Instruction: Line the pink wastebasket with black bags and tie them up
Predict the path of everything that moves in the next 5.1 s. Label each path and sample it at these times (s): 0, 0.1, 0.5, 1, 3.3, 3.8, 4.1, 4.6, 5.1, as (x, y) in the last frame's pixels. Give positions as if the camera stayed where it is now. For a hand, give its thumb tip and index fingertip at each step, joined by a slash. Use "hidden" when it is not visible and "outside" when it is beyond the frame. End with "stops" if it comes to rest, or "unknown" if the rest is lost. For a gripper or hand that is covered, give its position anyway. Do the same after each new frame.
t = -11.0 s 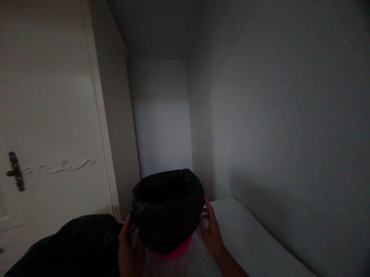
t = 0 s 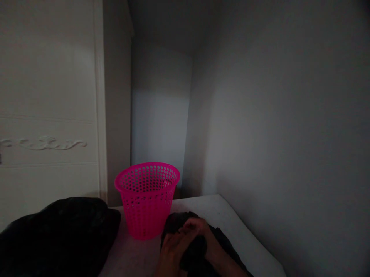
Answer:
black plastic trash bag: (197, 248) (192, 246) (193, 251) (196, 251) (210, 243) stops
black plastic trash bag: (61, 239) (61, 239) (61, 239) (61, 239) (97, 276) (132, 274) (128, 268) (149, 158) (152, 178)
left hand: (189, 260)/(198, 231) (185, 257)/(193, 228) (185, 237)/(188, 228) (171, 225)/(171, 224) unknown
right hand: (184, 231)/(184, 231) (189, 230)/(185, 233) (190, 249)/(181, 239) (203, 235)/(198, 235) (177, 268)/(171, 242) outside/(177, 253) (190, 228)/(188, 217) (183, 143)/(179, 134) (177, 166)/(180, 165)

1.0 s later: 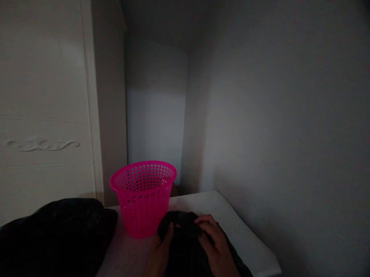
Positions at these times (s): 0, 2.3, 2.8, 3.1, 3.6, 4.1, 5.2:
black plastic trash bag: (190, 246) (203, 238) stops
black plastic trash bag: (58, 239) (92, 276) (128, 272) (122, 265) (144, 157) (148, 176) (142, 182)
pink perforated wastebasket: (143, 198) (143, 198) (143, 198) (143, 198) (143, 198) (143, 198) (133, 230)
right hand: (200, 230)/(195, 231) (174, 263)/(168, 239) (180, 274)/(175, 250) (187, 225)/(184, 214) (179, 141)/(175, 132) (174, 164)/(176, 163) unknown

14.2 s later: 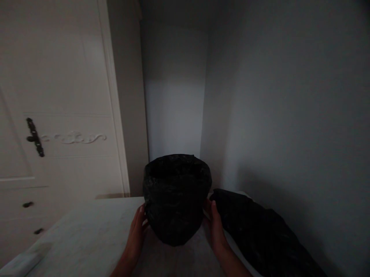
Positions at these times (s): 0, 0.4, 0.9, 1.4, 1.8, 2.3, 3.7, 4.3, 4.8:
black plastic trash bag: (176, 199) (176, 199) (177, 200) (177, 199) (177, 199) (177, 199) (176, 196) (177, 188) (180, 178)
left hand: (142, 207)/(149, 202) (142, 206)/(150, 203) (142, 207)/(149, 202) (142, 207)/(150, 202) (141, 206)/(150, 201) (141, 207)/(149, 201) (148, 212)/(140, 198) (153, 206)/(162, 184) (153, 187)/(161, 172)
right hand: (214, 200)/(201, 197) (214, 200)/(202, 197) (215, 200)/(202, 197) (215, 200)/(202, 197) (215, 200)/(202, 197) (215, 201)/(202, 197) (206, 204)/(212, 190) (201, 194)/(213, 173) (204, 194)/(200, 180)

